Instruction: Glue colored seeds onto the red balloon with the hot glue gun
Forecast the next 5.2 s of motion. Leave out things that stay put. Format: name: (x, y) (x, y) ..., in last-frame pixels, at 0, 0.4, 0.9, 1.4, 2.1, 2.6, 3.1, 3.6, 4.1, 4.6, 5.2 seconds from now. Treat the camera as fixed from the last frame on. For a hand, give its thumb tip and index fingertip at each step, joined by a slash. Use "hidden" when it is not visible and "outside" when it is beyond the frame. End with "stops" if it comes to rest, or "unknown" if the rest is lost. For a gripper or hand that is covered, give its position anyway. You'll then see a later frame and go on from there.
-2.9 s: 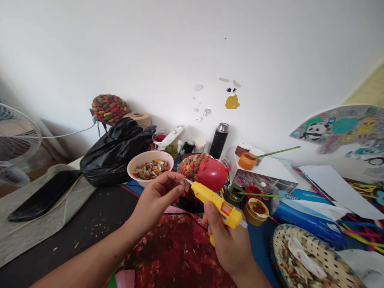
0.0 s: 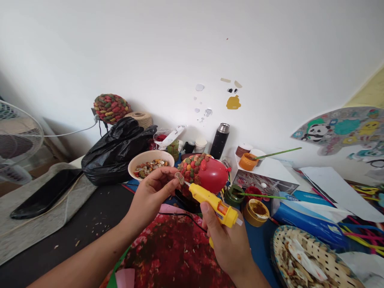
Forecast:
yellow hot glue gun: (214, 206) (213, 206) (212, 206) (211, 207) (211, 207) (207, 209) (229, 202) (243, 200) (241, 201) (240, 201) (236, 203)
small painted seed shell: (179, 178) (179, 177) (179, 176) (180, 178) (179, 178) (176, 175) (172, 169) (202, 184) hidden hidden hidden
left hand: (181, 178)/(179, 173) (180, 177)/(179, 173) (180, 176)/(178, 172) (182, 178)/(179, 174) (182, 177)/(178, 173) (178, 174)/(176, 171) (170, 170)/(168, 165) (193, 189)/(202, 184) (200, 187)/(209, 180) (199, 183)/(205, 178) (201, 183)/(200, 181)
right hand: (202, 201)/(205, 229) (201, 201)/(204, 230) (200, 202)/(204, 230) (200, 202)/(203, 231) (199, 203)/(201, 229) (196, 205)/(197, 229) (225, 196)/(209, 219) (243, 190)/(218, 210) (240, 190)/(214, 210) (239, 191)/(212, 210) (233, 192)/(209, 212)

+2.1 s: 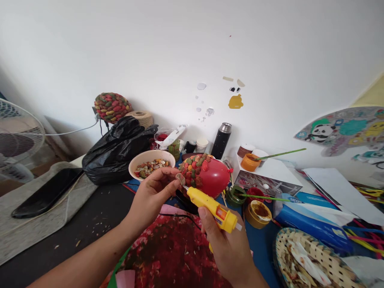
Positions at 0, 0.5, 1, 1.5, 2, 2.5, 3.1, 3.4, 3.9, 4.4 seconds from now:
yellow hot glue gun: (212, 210) (208, 211) (231, 205) (246, 203) (244, 204) (243, 204) (239, 206) (239, 206) (237, 206) (240, 204)
small painted seed shell: (181, 179) (177, 176) (173, 169) (204, 186) hidden hidden hidden hidden hidden hidden
left hand: (183, 179)/(180, 174) (179, 175)/(177, 172) (171, 171)/(169, 166) (194, 190)/(204, 186) (202, 188)/(210, 181) (201, 184)/(207, 179) (203, 185)/(202, 183) (202, 183)/(201, 184) (196, 180)/(201, 183) (195, 179)/(200, 165)
right hand: (201, 205)/(202, 232) (197, 207)/(199, 232) (227, 199)/(210, 221) (246, 193)/(220, 212) (244, 194)/(216, 213) (242, 195)/(214, 213) (236, 195)/(211, 214) (234, 197)/(211, 215) (234, 197)/(210, 215) (238, 197)/(214, 213)

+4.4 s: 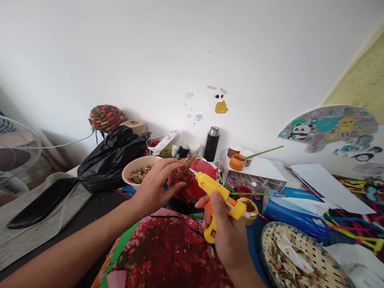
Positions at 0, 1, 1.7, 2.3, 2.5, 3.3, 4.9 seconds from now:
yellow hot glue gun: (218, 198) (219, 198) (218, 198) (214, 200) (215, 200) (211, 201) (211, 201)
seed-covered red balloon: (193, 180) (189, 176) (185, 188) (188, 185) (189, 184) (189, 182) (188, 180)
left hand: (183, 180)/(187, 166) (186, 167)/(191, 152) (188, 168)/(200, 161) (187, 167)/(195, 160) (190, 166)/(196, 158) (188, 167)/(193, 158) (138, 182)/(140, 184)
right hand: (214, 190)/(198, 208) (215, 191)/(198, 208) (215, 191)/(197, 209) (209, 193)/(194, 210) (210, 193)/(194, 210) (204, 195)/(191, 213) (202, 197)/(194, 212)

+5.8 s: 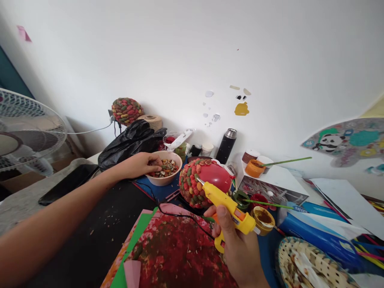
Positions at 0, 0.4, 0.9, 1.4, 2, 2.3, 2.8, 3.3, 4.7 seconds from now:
yellow hot glue gun: (229, 209) (225, 210) (219, 212) (215, 213) (229, 207) (230, 205) (229, 203) (239, 203) (223, 209)
small painted seed shell: hidden hidden hidden hidden (197, 203) (210, 213) (206, 216) (211, 234) (189, 178)
left hand: (162, 168)/(161, 170) (164, 165)/(163, 167) (159, 166)/(160, 169) (162, 168)/(160, 169) (199, 205)/(196, 203) (212, 211)/(210, 210) (208, 219)/(205, 215) (209, 242)/(223, 207) (190, 179)/(189, 177)
right hand: (220, 203)/(205, 216) (216, 205)/(204, 219) (209, 208)/(203, 226) (203, 210)/(196, 222) (220, 202)/(208, 212) (215, 199)/(209, 205) (221, 199)/(208, 209) (245, 197)/(214, 200) (213, 208)/(204, 219)

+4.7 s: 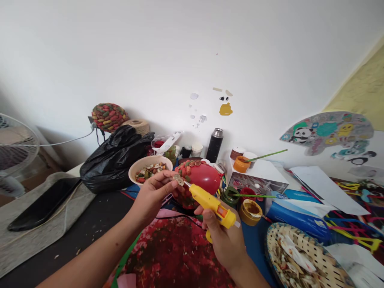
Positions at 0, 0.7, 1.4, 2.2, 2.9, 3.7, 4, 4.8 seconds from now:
small painted seed shell: (179, 181) (181, 183) (184, 189) (184, 189) (184, 188) (183, 187) (182, 187) (181, 185)
left hand: (180, 181)/(179, 180) (184, 185)/(182, 181) (185, 189)/(186, 184) (186, 190)/(187, 185) (185, 190)/(185, 184) (185, 189)/(185, 184) (185, 188)/(184, 183) (183, 186)/(183, 182)
right hand: (203, 207)/(197, 218) (204, 205)/(199, 223) (200, 208)/(201, 229) (202, 206)/(202, 231) (202, 205)/(204, 231) stops

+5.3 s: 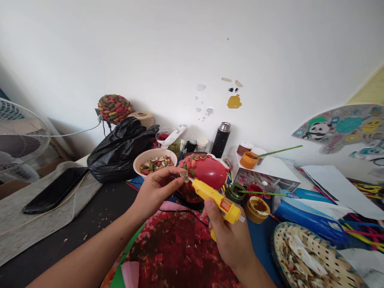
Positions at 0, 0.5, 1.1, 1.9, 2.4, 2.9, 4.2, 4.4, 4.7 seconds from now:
right hand: (207, 196)/(205, 219) (207, 197)/(207, 220) (207, 196)/(207, 223) (208, 196)/(210, 224) (208, 196)/(211, 224) (207, 196)/(209, 224) (205, 197)/(210, 226) (205, 197)/(208, 226) (202, 199)/(203, 222)

